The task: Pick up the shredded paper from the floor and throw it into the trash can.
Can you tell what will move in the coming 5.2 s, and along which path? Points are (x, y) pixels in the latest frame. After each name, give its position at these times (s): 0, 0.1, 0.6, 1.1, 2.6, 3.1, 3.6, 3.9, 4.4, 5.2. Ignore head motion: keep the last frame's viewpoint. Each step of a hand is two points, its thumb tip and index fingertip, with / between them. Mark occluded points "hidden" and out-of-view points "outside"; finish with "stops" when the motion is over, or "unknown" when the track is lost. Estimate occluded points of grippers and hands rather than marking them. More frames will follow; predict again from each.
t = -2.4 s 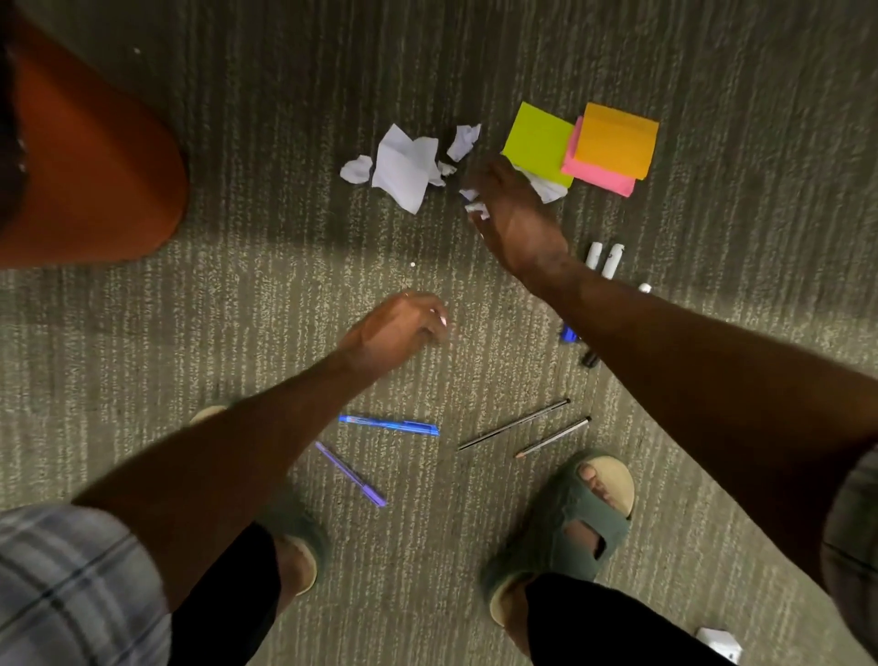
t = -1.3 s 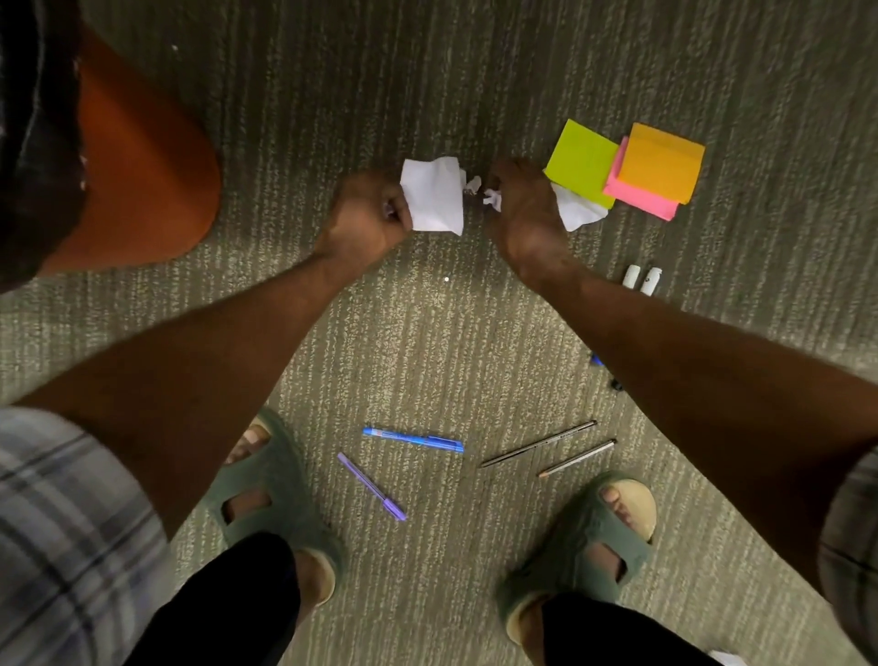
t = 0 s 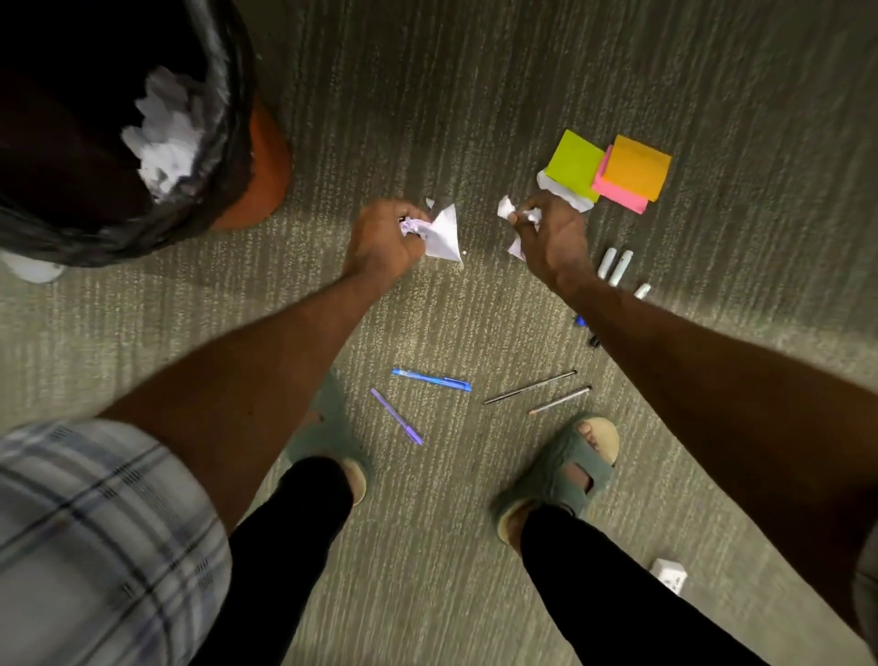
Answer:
large white paper scraps: (435, 233) (430, 224) (121, 65) outside hidden hidden hidden hidden hidden hidden
small crumpled white paper scraps: (519, 222) (512, 205) (245, 41) (34, 54) hidden hidden hidden hidden hidden hidden
torn white paper strip: (564, 192) (564, 192) (564, 192) (564, 192) (564, 192) (564, 192) (564, 197) (558, 211) (548, 244) (542, 260)
left hand: (417, 245)/(420, 225) (409, 237)/(413, 214) (79, 99)/(96, 69) outside (451, 218)/(463, 222) (431, 219)/(440, 219) (432, 208)/(432, 208) (405, 200)/(401, 200) (388, 216)/(397, 208) (458, 250)/(458, 254)
right hand: (517, 213)/(523, 214) (510, 193)/(515, 198) outside/(256, 25) outside/(78, 13) (561, 242)/(557, 231) (578, 229)/(567, 201) (582, 212)/(577, 203) (561, 220)/(563, 224) (559, 259)/(550, 226) (544, 267)/(547, 262)

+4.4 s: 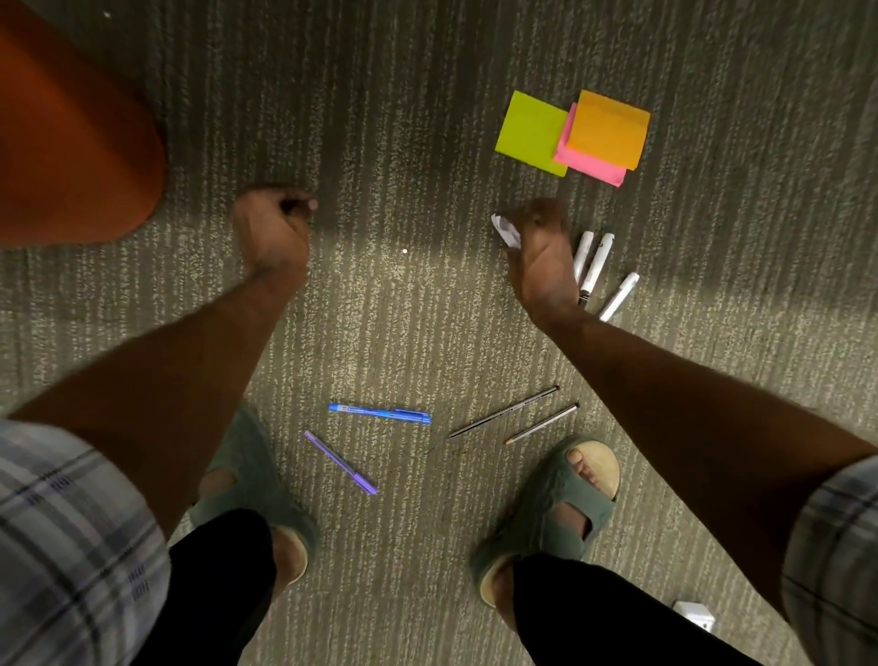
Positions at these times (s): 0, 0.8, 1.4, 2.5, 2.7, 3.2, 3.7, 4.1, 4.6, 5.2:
torn white paper strip: (506, 231) (500, 251) (492, 242) (492, 272) (495, 280) (356, 219) outside outside outside hidden
left hand: (302, 211)/(313, 200) (392, 248)/(395, 253) (290, 247)/(312, 250) (403, 258)/(403, 265) (390, 276)/(392, 274) (217, 274)/(219, 269) outside outside outside outside
right hand: (524, 250)/(509, 208) (505, 261)/(508, 254) (480, 246)/(489, 196) (489, 278)/(499, 253) (490, 286)/(501, 263) (335, 232)/(352, 187) unknown

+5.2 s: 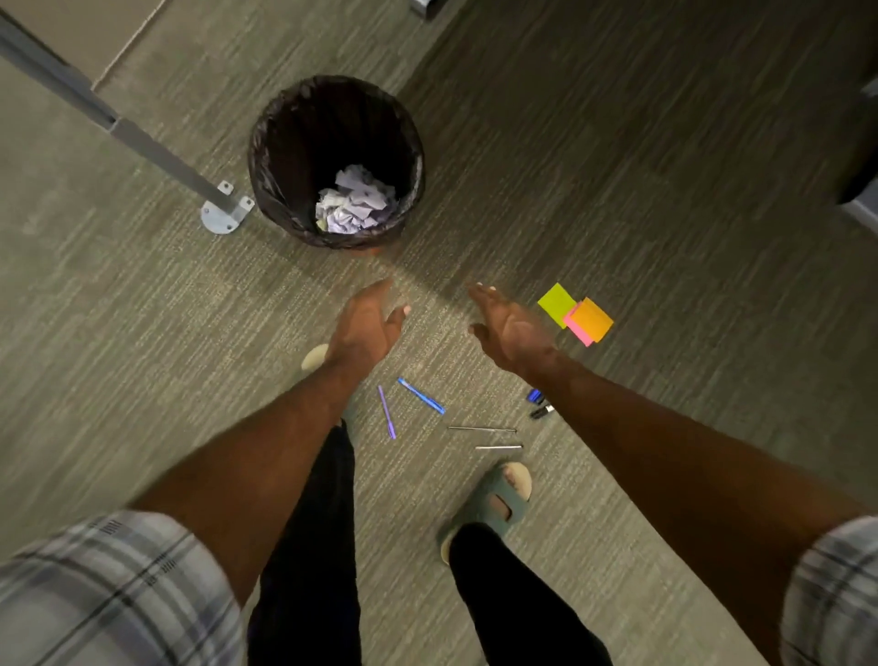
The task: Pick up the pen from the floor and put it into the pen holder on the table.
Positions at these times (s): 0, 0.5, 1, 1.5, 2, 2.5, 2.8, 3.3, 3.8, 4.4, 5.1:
blue and purple pens: (406, 402) (406, 402) (406, 402) (406, 402) (416, 417) (416, 400) (415, 382) (430, 389) (555, 405) outside hidden
thin dark and silver pens: (490, 438) (490, 438) (490, 438) (490, 438) (478, 443) (482, 435) (501, 411) (505, 424) (589, 368) outside hidden
left hand: (402, 310)/(389, 283) (430, 426)/(414, 381) (426, 471)/(428, 427) (386, 434)/(414, 406) (408, 417)/(414, 406) (398, 417)/(406, 405) (417, 392)/(412, 390) (434, 387)/(425, 408) (560, 404)/(546, 432) outside unknown
right hand: (474, 325)/(479, 294) (497, 446)/(506, 402) (507, 488)/(507, 446) (497, 461)/(483, 430) (495, 449)/(485, 438) (490, 440)/(489, 446) (497, 414)/(500, 422) (496, 414)/(489, 435) (576, 376)/(572, 363) outside unknown

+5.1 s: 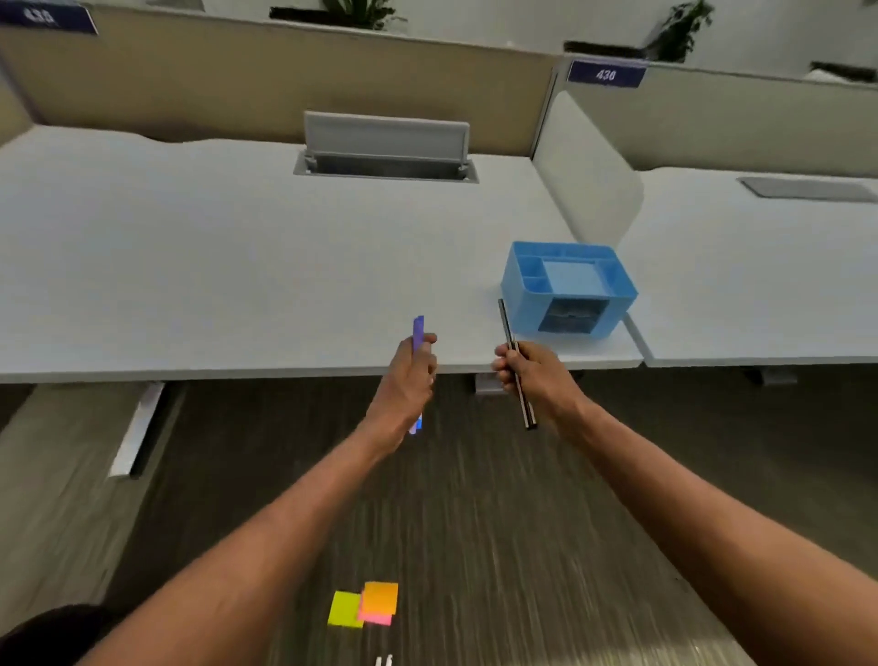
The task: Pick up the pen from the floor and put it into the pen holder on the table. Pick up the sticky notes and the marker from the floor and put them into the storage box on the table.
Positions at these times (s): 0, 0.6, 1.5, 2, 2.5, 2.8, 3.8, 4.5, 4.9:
blue and purple pens: (417, 364) (536, 227) (515, 238) (535, 254) stops
thin dark and silver pens: (517, 367) (609, 236) (535, 224) (547, 225) (550, 245) (552, 256) stops
left hand: (426, 339)/(436, 336) (543, 220)/(547, 216) (530, 243)/(523, 231) (553, 246)/(524, 235) (530, 272)/(490, 256) (502, 322)/(452, 309) outside outside outside/(373, 659)
right hand: (509, 350)/(493, 354) (609, 223)/(595, 226) (532, 218)/(530, 218) (547, 210)/(538, 202) (551, 198)/(532, 182) (524, 267)/(500, 245) (397, 657)/(363, 625) (366, 611)/(348, 588) (381, 603)/(364, 584)

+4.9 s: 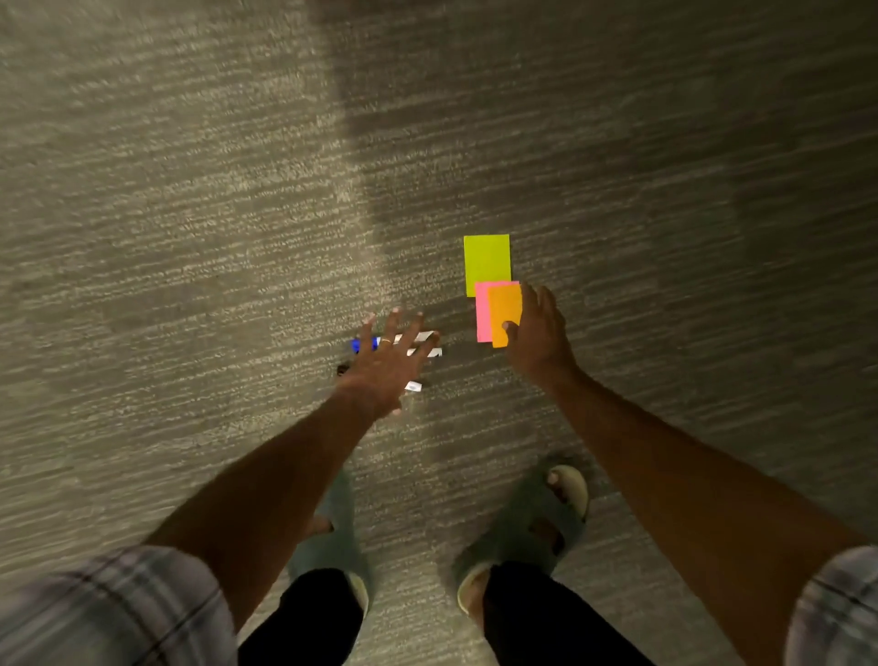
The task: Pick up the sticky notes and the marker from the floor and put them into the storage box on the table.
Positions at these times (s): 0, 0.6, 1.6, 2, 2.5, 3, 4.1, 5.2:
green, pink and orange sticky notes: (494, 293) (491, 293) (500, 278) (601, 237) hidden hidden hidden hidden
three white markers with blue and black caps: (398, 356) (424, 344) (376, 346) (376, 330) hidden hidden hidden hidden
left hand: (395, 406)/(431, 330) (390, 360)/(433, 320) (408, 323)/(402, 327) (416, 267)/(404, 300) unknown
right hand: (508, 323)/(529, 285) (471, 319)/(520, 298) (489, 282)/(510, 272) (612, 229)/(637, 215) unknown

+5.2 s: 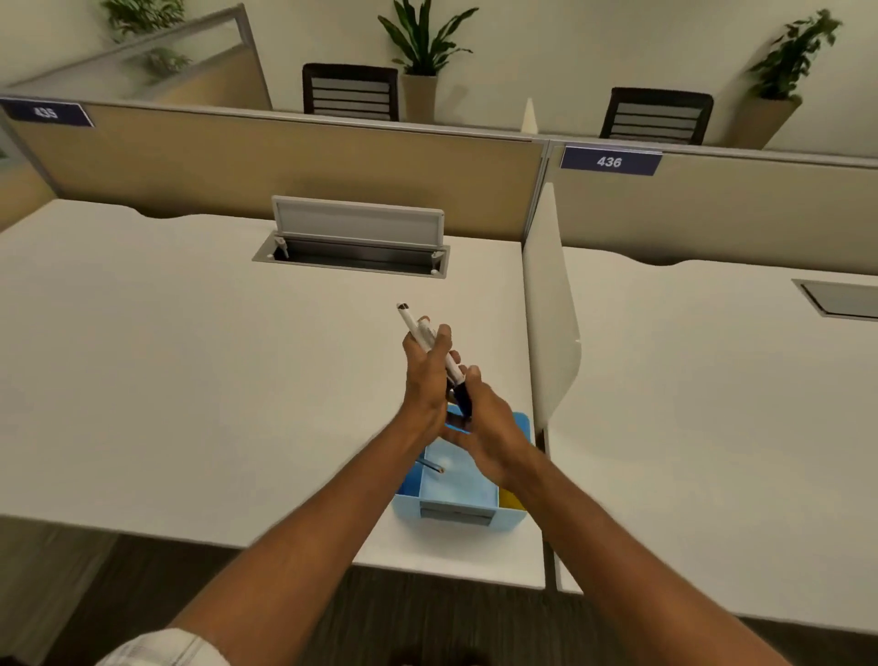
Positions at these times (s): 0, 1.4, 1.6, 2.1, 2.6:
three white markers with blue and black caps: (435, 357) (428, 363) (425, 362) (451, 407) (448, 416)
left hand: (444, 327)/(433, 324) (431, 356)/(441, 355) (435, 362)/(443, 361) (399, 388)/(408, 369) (420, 417)/(426, 398)
right hand: (473, 371)/(446, 378) (443, 369)/(441, 359) (442, 376)/(440, 362) (463, 405)/(452, 387) (455, 432)/(440, 389)

